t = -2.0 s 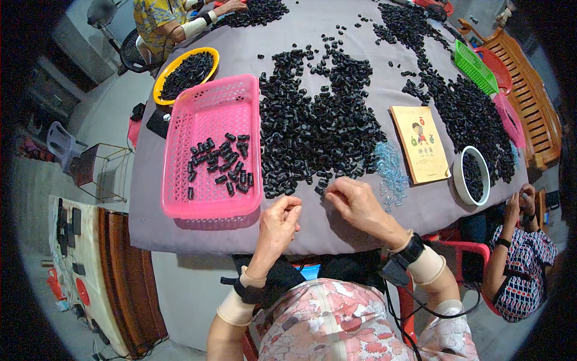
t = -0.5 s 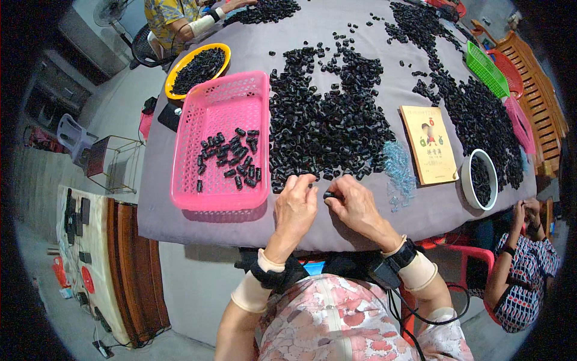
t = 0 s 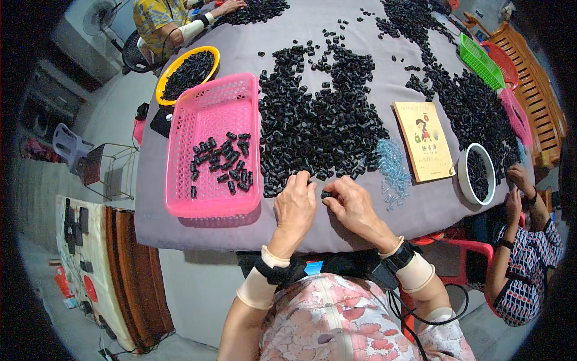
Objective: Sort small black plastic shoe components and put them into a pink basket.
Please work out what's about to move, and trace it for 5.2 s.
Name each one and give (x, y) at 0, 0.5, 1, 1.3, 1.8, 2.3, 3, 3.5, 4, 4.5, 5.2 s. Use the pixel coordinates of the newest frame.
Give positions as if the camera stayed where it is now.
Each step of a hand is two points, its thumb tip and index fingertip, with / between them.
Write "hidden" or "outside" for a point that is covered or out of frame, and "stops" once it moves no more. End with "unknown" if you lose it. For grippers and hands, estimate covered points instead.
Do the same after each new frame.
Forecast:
small black plastic component: (325, 194) (325, 195) (315, 193) (316, 194) (313, 194) (313, 194) (315, 193) (315, 194) (316, 196) (315, 199) (322, 200)
left hand: (312, 184)/(306, 178) (321, 196)/(326, 190) (309, 193)/(315, 187) (311, 194)/(315, 187) (308, 193)/(316, 185) (308, 195)/(315, 187) (307, 194)/(315, 187) (310, 193)/(314, 189) (312, 194)/(318, 186) (311, 196)/(317, 186) (316, 198)/(315, 185)
right hand: (328, 201)/(331, 192) (328, 201)/(327, 191) (388, 188)/(390, 185) (381, 185)/(388, 183) (367, 186)/(373, 184) (335, 180)/(339, 175) (325, 191)/(324, 189) (323, 196)/(320, 194) (321, 203)/(322, 201) (315, 207)/(318, 196) (319, 211)/(315, 198)

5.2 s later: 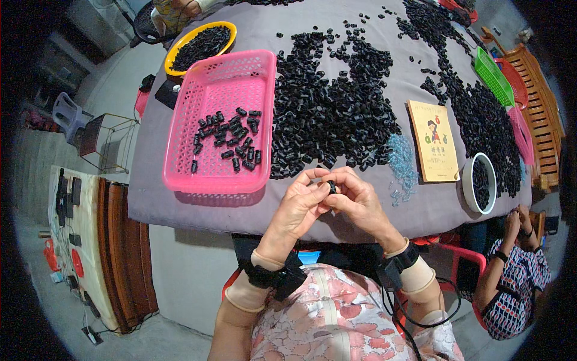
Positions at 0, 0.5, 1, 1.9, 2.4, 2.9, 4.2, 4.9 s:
left hand: (324, 185)/(325, 171) (326, 184)/(324, 170) (330, 183)/(329, 165) (328, 184)/(327, 179) (334, 190)/(333, 185) (327, 185)/(329, 184) (313, 178)/(317, 178) (229, 145)/(225, 139)
right hand: (326, 198)/(323, 185) (332, 195)/(327, 181) (337, 192)/(333, 174) (332, 199)/(337, 184) (332, 209)/(341, 188) (329, 206)/(334, 184) (325, 198)/(328, 179) (398, 164)/(400, 161)

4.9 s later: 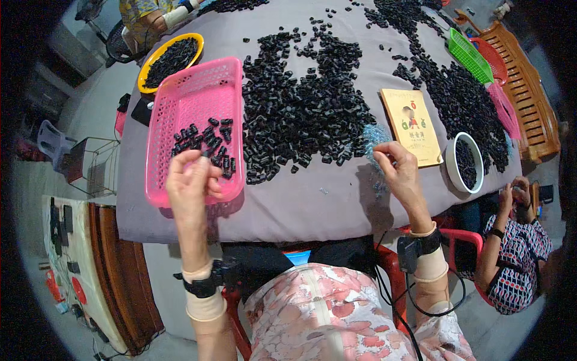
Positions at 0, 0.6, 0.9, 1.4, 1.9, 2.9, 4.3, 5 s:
small black plastic component: hidden (296, 167) (296, 167) (303, 165) (304, 184) (291, 184) (289, 185) (288, 188)
left hand: (203, 157)/(200, 151) (285, 188)/(283, 187) (302, 170)/(295, 164) (308, 168)/(301, 163) (308, 189)/(307, 177) (292, 189)/(292, 178) (284, 184)/(288, 175) (287, 190)/(290, 176)
right hand: (376, 154)/(377, 151) (372, 176)/(375, 172) (354, 180)/(353, 174) (339, 181)/(338, 180) (326, 183)/(324, 178) (312, 184)/(309, 178) (293, 189)/(297, 190) (289, 195)/(288, 183)

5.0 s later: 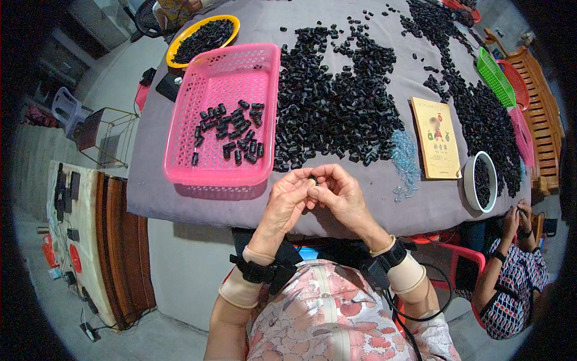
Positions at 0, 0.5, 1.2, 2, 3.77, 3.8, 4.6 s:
small black plastic component: hidden hidden hidden (351, 188) (328, 191) (327, 190) (319, 173)
left hand: (311, 182)/(315, 169) (312, 179)/(310, 168) (313, 183)/(311, 171) (232, 134)/(216, 122) (326, 196)/(329, 188) (325, 195)/(329, 188) (315, 177)/(319, 169)
right hand: (313, 188)/(312, 176) (314, 190)/(310, 176) (315, 187)/(312, 184) (350, 193)/(354, 187) (337, 194)/(336, 187) (337, 194)/(334, 187) (328, 172)/(325, 157)

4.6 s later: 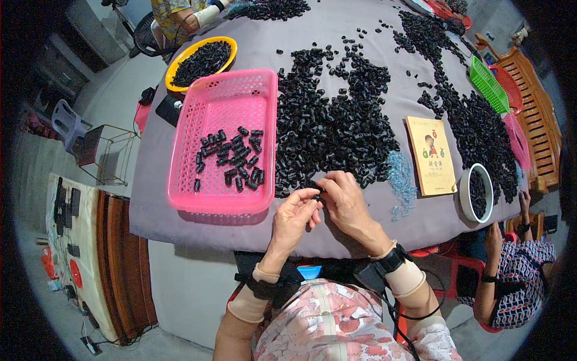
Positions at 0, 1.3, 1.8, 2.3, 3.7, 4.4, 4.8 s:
small black plastic component: (317, 197) (310, 199) (312, 200) (315, 200) (317, 207) (319, 209) (324, 208)
right hand: (326, 196)/(323, 182) (340, 199)/(341, 189) (328, 192)/(326, 185) (323, 203)/(322, 202) (318, 215)/(325, 210) (314, 223)/(314, 203) (322, 217)/(336, 213)

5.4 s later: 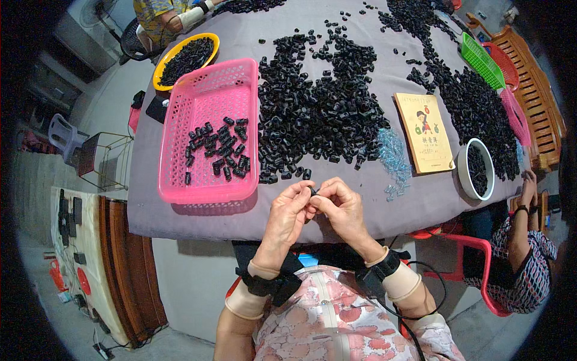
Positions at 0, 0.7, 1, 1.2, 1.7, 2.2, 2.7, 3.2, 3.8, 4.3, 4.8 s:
left hand: (304, 189)/(310, 182) (308, 193)/(312, 184) (311, 197)/(314, 185) (310, 193)/(312, 182) (310, 193)/(311, 185) (313, 194)/(309, 182) (314, 193)/(309, 182) (315, 196)/(309, 184) (309, 195)/(309, 184) (203, 146)/(201, 139) (331, 192)/(332, 180)
right hand: (312, 200)/(318, 200) (312, 201)/(319, 193) (315, 202)/(322, 196) (311, 207)/(317, 195) (312, 209)/(311, 191) (315, 207)/(310, 192) (316, 206)/(312, 191) (317, 204)/(311, 193) (324, 207)/(324, 188) (387, 186)/(387, 183) (360, 190)/(359, 186)

